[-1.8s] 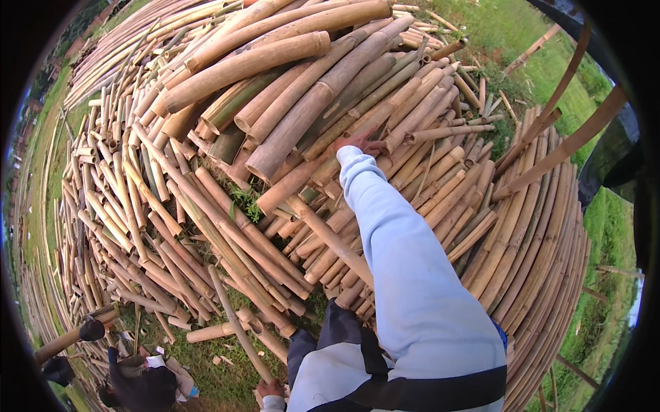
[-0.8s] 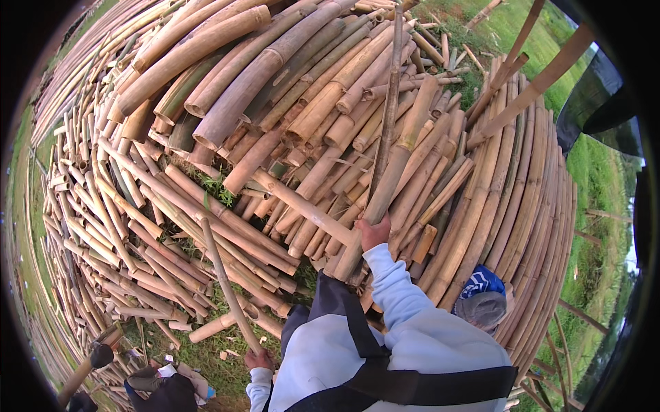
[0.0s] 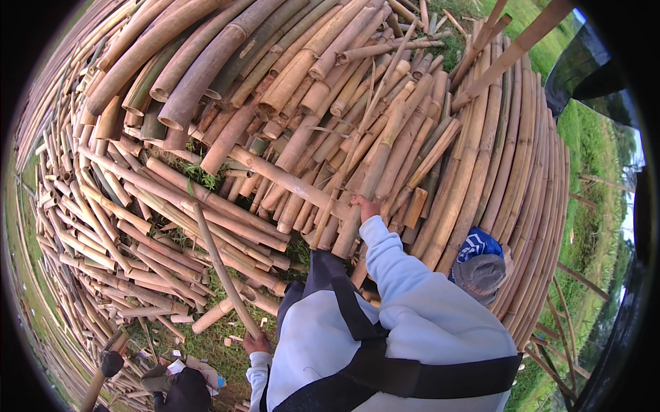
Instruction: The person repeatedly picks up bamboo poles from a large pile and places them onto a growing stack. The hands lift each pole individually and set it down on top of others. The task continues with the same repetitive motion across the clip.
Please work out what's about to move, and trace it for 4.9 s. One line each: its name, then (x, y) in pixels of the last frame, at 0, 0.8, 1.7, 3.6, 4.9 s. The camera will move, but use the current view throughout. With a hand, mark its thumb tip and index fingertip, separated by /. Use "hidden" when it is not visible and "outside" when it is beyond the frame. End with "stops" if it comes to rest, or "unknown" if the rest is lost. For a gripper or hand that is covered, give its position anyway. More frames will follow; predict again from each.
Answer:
slender grey-green bamboo stick: (220, 270) (215, 266) (198, 270) (215, 285) (237, 301)
grey-tan bamboo pole: (375, 173) (355, 171) (355, 171) hidden hidden
thin split bamboo strip: (358, 139) (355, 133) (403, 151) hidden hidden
left hand: (262, 332)/(260, 332) (264, 328)/(260, 330) (238, 330)/(236, 330) (243, 331)/(241, 331) (257, 354)/(252, 348)
right hand: (354, 199)/(360, 188) (333, 162)/(352, 166) (378, 246)/(389, 240) (391, 336)/(387, 333) (282, 314)/(279, 298)

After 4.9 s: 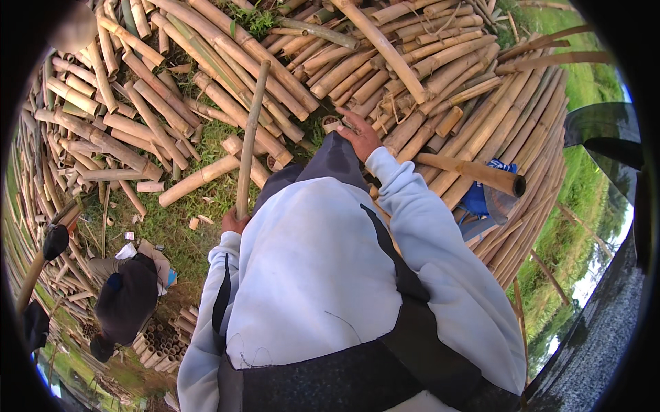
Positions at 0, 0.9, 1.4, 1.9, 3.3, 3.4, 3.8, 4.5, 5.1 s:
slender grey-green bamboo stick: (249, 141) (253, 132) (267, 124) (277, 116) (271, 127) (273, 123) stops
left hand: (248, 215)/(242, 208) (252, 202)/(243, 199) (272, 205)/(263, 206) (297, 194)/(287, 197) (290, 203)/(279, 205) (290, 202)/(279, 204) (298, 197)/(287, 198) (295, 198)/(283, 201) (293, 201)/(282, 204)
right hand: (338, 136)/(329, 127) (379, 138)/(362, 155) outside/(418, 9) outside outside outside outside outside outside

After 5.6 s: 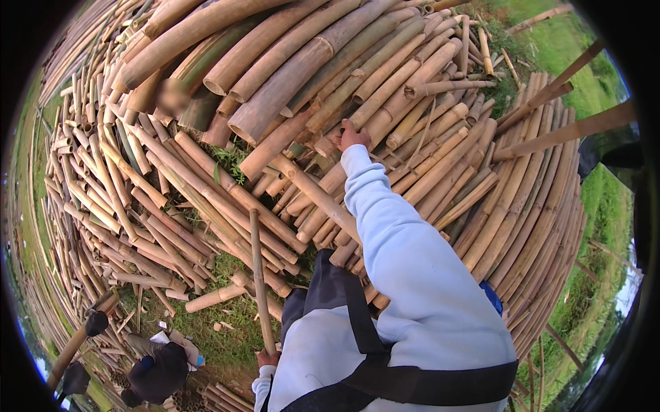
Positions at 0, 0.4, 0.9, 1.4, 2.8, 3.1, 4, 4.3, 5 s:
slender grey-green bamboo stick: (259, 284) (249, 275) (254, 249) (293, 225) (381, 153) (358, 186) (322, 149) (185, 263) (185, 302)
slim light tan bamboo pole: (384, 93) (394, 94) (382, 143) (377, 163) (367, 190) (338, 240) (308, 123) (207, 206) (209, 218)
left hand: (278, 351)/(272, 350) (272, 350)/(265, 347) (263, 361)/(255, 365) (261, 361)/(251, 361) (348, 241)/(338, 233) (339, 235)/(332, 226) (299, 279)/(293, 266) (236, 332)/(230, 330) (246, 358)/(244, 361)
right hand: (345, 120)/(349, 128) (361, 109)/(358, 114) (321, 238)/(324, 223) (315, 263)/(319, 249) (320, 263)/(318, 250) (318, 271)/(315, 255) (305, 264)/(306, 242) (261, 265)/(259, 248) (249, 267)/(255, 237)

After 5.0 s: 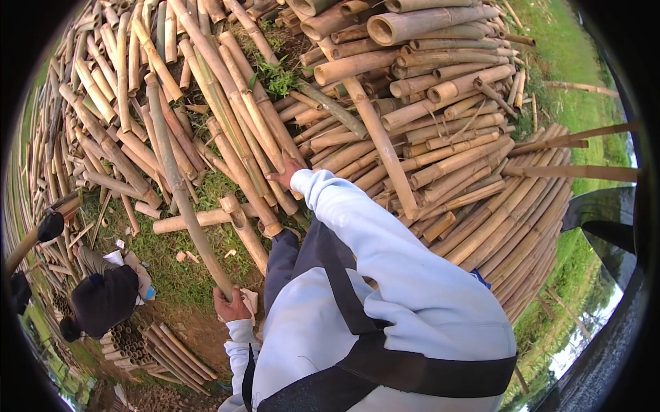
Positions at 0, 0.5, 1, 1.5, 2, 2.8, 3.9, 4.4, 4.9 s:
slender grey-green bamboo stick: (180, 196) (227, 178) (228, 195) (238, 179) (254, 173) (245, 159) (409, 102) (464, 126) (442, 135)
slim light tan bamboo pole: (251, 108) (289, 101) stops
short brownish bamboo pole: (497, 98) (497, 98) (493, 101) (495, 115) (492, 130) (563, 113) (531, 115) stops
thick pinkish bamboo pole: (469, 82) (469, 82) (469, 82) (469, 82) (469, 82) (469, 82) (429, 132) (433, 123) (416, 140)
left hand: (235, 287)/(231, 289) (256, 269)/(252, 270) (253, 288)/(247, 288) (253, 282)/(244, 281) (252, 269)/(245, 265) (249, 265)/(242, 264) (335, 214)/(329, 204) (425, 173)/(418, 159) (411, 173)/(399, 164)
right hand: (270, 178)/(287, 150) (454, 120)/(453, 117) (485, 87)/(475, 93) (494, 111)/(490, 107) (494, 123)/(490, 125) (555, 114)/(566, 129) (376, 189)/(380, 180) (373, 192)/(374, 180) (370, 193)/(372, 184)

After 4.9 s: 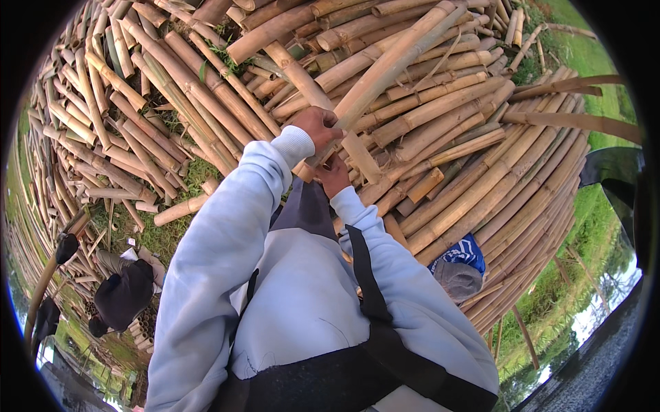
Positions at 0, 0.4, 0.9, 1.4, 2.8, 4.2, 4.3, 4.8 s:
slender grey-green bamboo stick: (379, 80) (377, 79) (370, 27) (136, 166) (134, 164) (372, 71) (361, 75) (355, 75)
thick pinkish bamboo pole: (363, 91) (361, 89) (399, 65) (220, 65) (218, 85) stops
thick tan bamboo pole with ragged node: (340, 74) (340, 74) hidden hidden (384, 49) (362, 73) (359, 70) (356, 84)
left hand: (344, 135)/(333, 126) (336, 122)/(326, 117) (297, 162)/(288, 147) (200, 254)/(196, 259) (206, 267)/(204, 275) (323, 145)/(312, 138) (320, 138)/(311, 137) (307, 134)/(299, 131)
right hand: (308, 165)/(314, 153) (307, 159)/(314, 148) (315, 151)/(339, 132) (230, 171)/(241, 143) (320, 75)/(342, 86) (326, 139)/(308, 134) (328, 135)/(308, 129) (334, 122)/(311, 117)

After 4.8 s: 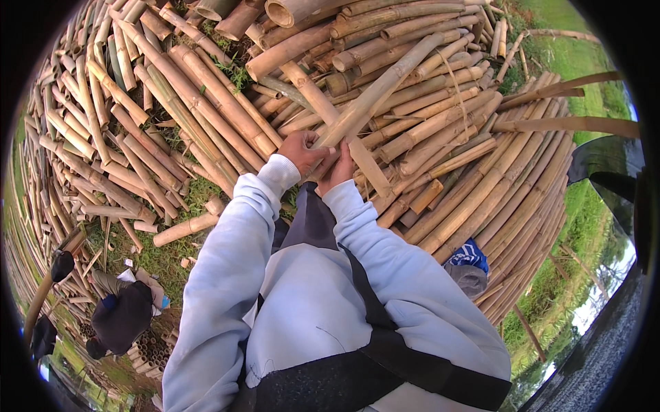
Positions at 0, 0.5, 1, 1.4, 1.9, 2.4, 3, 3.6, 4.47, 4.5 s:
slender grey-green bamboo stick: (374, 95) (284, 82) (140, 205) (158, 225) (181, 223) (201, 197) (191, 178) (138, 168) (416, 113) (416, 114)
thick tan bamboo pole with ragged node: (376, 103) (350, 54) (188, 103) (302, 27) (508, 84) (493, 119) stops
weathered tan bamboo pole: hidden hidden hidden hidden (430, 126) (430, 126) (435, 136) (441, 109) (388, 123) (388, 124)
left hand: (330, 149)/(320, 147) (278, 200)/(267, 191) (210, 267)/(208, 273) (229, 287)/(226, 291) (226, 277)/(223, 279) (236, 276)/(232, 279) (216, 303)/(209, 309) (207, 305)/(200, 313) (380, 185)/(369, 173) (381, 188)/(369, 177)
right hand: (353, 138)/(329, 133) (321, 139)/(331, 132) (237, 191)/(246, 173) (314, 168)/(318, 148) (493, 105)/(487, 103) (394, 138)/(411, 157) (407, 159)/(399, 159) (442, 154)/(423, 136) (360, 185)/(352, 177) (362, 186)/(352, 178)

